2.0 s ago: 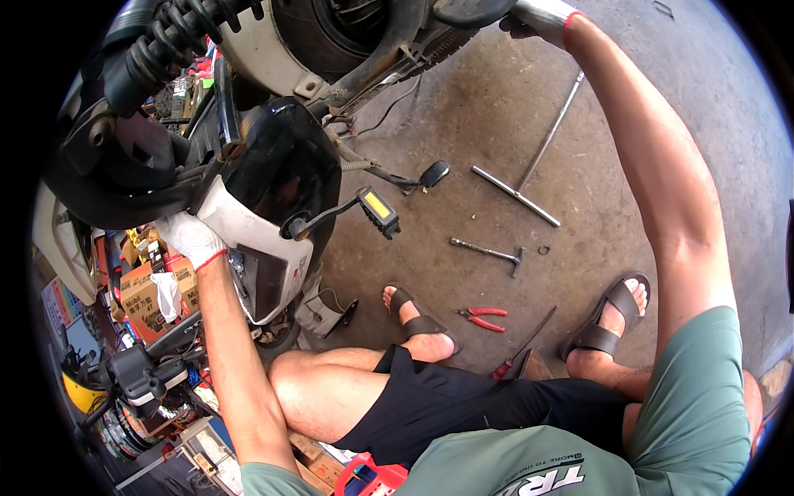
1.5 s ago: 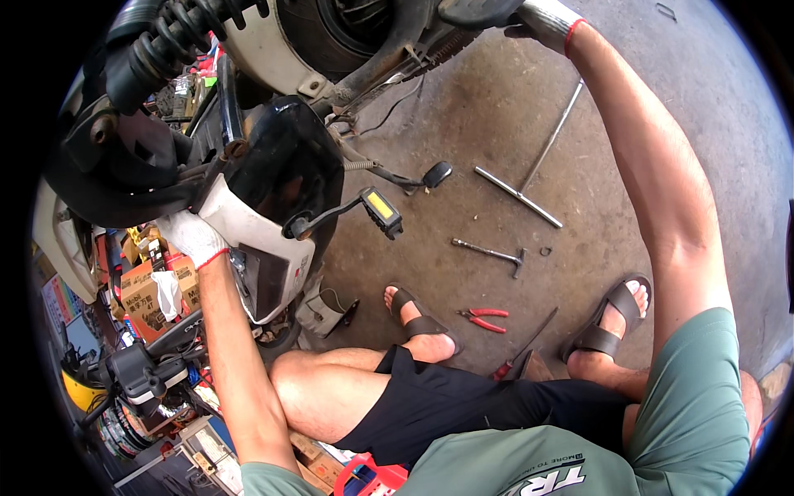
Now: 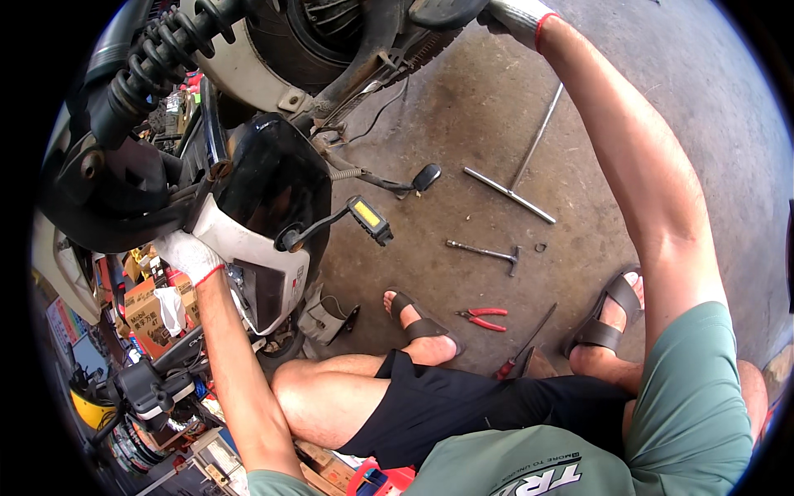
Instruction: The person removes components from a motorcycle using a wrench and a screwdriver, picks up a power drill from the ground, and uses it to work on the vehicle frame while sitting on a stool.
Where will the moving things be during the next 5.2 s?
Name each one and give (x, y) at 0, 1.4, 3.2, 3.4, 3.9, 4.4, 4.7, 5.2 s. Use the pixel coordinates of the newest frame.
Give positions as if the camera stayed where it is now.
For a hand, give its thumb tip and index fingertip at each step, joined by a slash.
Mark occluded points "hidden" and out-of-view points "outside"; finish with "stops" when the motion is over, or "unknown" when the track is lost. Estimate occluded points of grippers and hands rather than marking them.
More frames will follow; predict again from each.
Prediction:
right hand: outside/(456, 0) outside outside/(467, 1) outside outside/(472, 1) (463, 19)/(459, 18) stops

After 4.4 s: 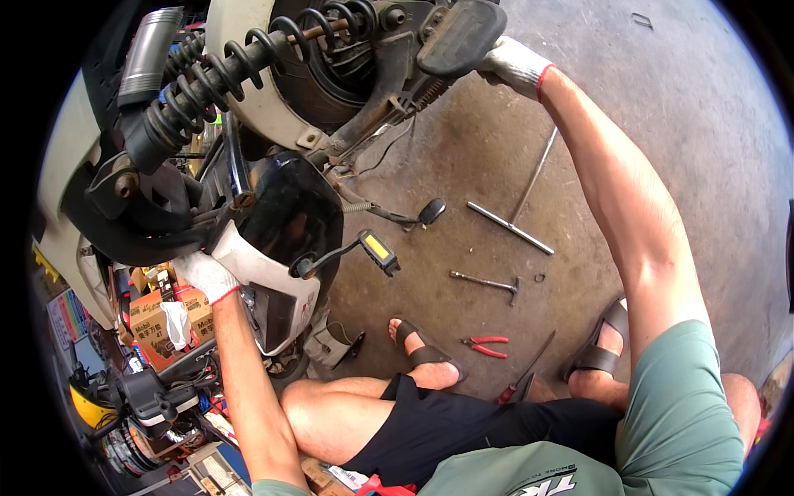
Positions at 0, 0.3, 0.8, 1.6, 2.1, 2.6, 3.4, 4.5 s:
thin metal coil spring: (429, 94) (429, 94) (429, 94) (429, 94) (429, 94) hidden hidden (426, 110)
metal brake rod: (376, 135) (376, 135) (376, 135) (376, 135) (379, 132) (379, 138) (390, 131) (398, 136)
right hand: (465, 60)/(462, 58) (466, 54)/(457, 49) (467, 58)/(458, 55) (466, 78)/(460, 79) (435, 83)/(429, 89) (388, 125)/(385, 127) (442, 103)/(436, 98) (436, 76)/(435, 73)

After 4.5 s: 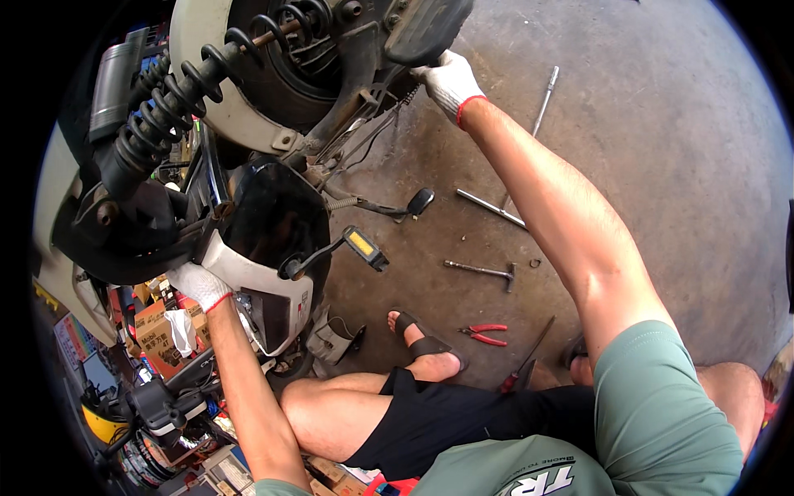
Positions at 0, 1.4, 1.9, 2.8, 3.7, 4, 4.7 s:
thin metal coil spring: (404, 100) hidden hidden (445, 239) stops
metal brake rod: (376, 129) (358, 141) (358, 141) (358, 141) (358, 141) (358, 141) (368, 146)
left hand: (174, 245)/(175, 224) (183, 247)/(179, 235) (179, 257)/(177, 247) (173, 247)/(178, 226) (189, 254)/(181, 244) (194, 260)/(188, 251) (186, 255)/(184, 236)
right hand: (412, 65)/(411, 62) (444, 245)/(444, 241) (420, 224)/(424, 217) (437, 42)/(434, 46) (461, 162)/(462, 161) outside (401, 102)/(394, 108)

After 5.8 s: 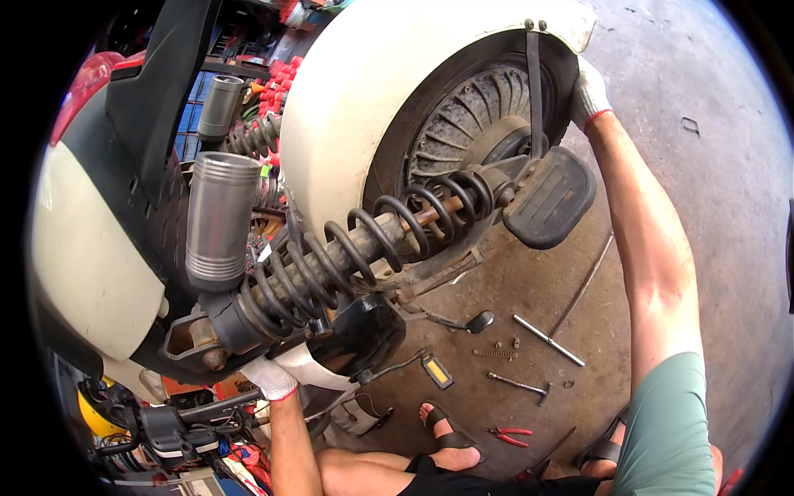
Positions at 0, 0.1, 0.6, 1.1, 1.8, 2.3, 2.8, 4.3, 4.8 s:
left hand: (245, 340)/(241, 323) (245, 340)/(238, 321) (247, 347)/(237, 329) (242, 350)/(233, 332) (243, 350)/(238, 331) (244, 344)/(242, 328) (232, 352)/(232, 332) (231, 345)/(232, 326) (244, 334)/(241, 319)
right hand: (569, 52)/(553, 48) (570, 54)/(554, 49) (569, 56)/(554, 50) (570, 55)/(554, 52) (569, 60)/(554, 54) (565, 109)/(547, 112) (594, 104)/(573, 105) (572, 56)/(556, 50) (577, 149)/(572, 155)

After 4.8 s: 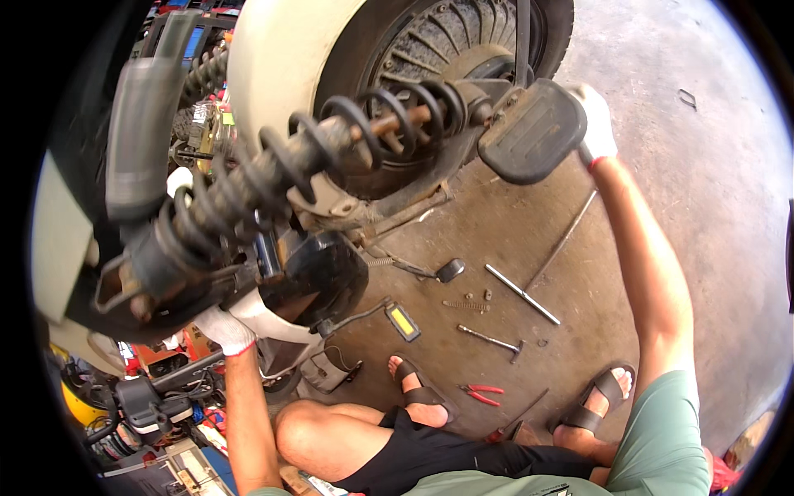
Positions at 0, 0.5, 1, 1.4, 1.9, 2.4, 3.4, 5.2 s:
long T-handle socket wrench: (553, 252) (564, 239) (680, 182) (660, 259) (589, 274) (574, 273) stops
red-handled screwdriver: (515, 419) (515, 419) (515, 419) (515, 419) (516, 419) (518, 419) (531, 307) (524, 307)
metal brake rod: (409, 218) (409, 218) (409, 218) (409, 218) (409, 218) (409, 218) (409, 218) (400, 204)
left hand: (203, 289)/(200, 273) (215, 262)/(202, 242) (221, 290)/(206, 266) (360, 408)/(362, 388) (539, 400)/(532, 396) (540, 341)/(542, 344) (467, 193)/(486, 193) (439, 187)/(437, 176)
right hand: (561, 96)/(555, 102) (533, 295)/(527, 273) (690, 266)/(682, 250) (710, 301)/(699, 290) (623, 332)/(615, 324) (580, 373)/(570, 363) (570, 349)/(555, 335) (537, 356)/(539, 358)

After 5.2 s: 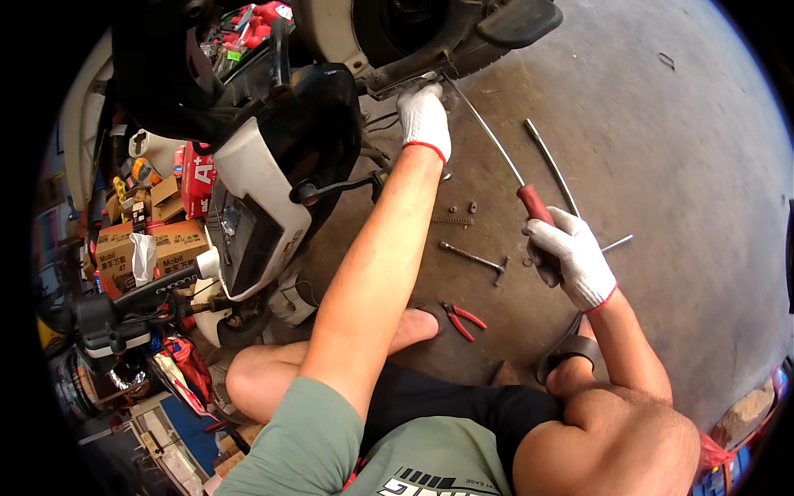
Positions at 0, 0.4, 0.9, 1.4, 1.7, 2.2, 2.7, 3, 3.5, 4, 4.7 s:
red-handled screwdriver: (520, 181) (509, 174) (528, 180) (519, 230) (519, 230) (519, 230) (519, 230) (519, 230) (519, 230) (519, 230) hidden
metal brake rod: (407, 84) (423, 83) (423, 88) (420, 85) hidden hidden hidden hidden hidden hidden hidden
left hand: (442, 84)/(441, 77) (456, 73)/(457, 75) (462, 86)/(464, 91) (512, 252)/(521, 242) (441, 268)/(451, 253) (499, 246)/(517, 234) (527, 327)/(539, 314) unknown
right hand: (535, 225)/(537, 237) (535, 217)/(532, 225) (554, 229)/(551, 234) (584, 279)/(589, 262) (743, 280)/(734, 265) (521, 414)/(530, 405) (437, 463)/(443, 456) (467, 403)/(466, 401) (676, 444)/(670, 443) unknown

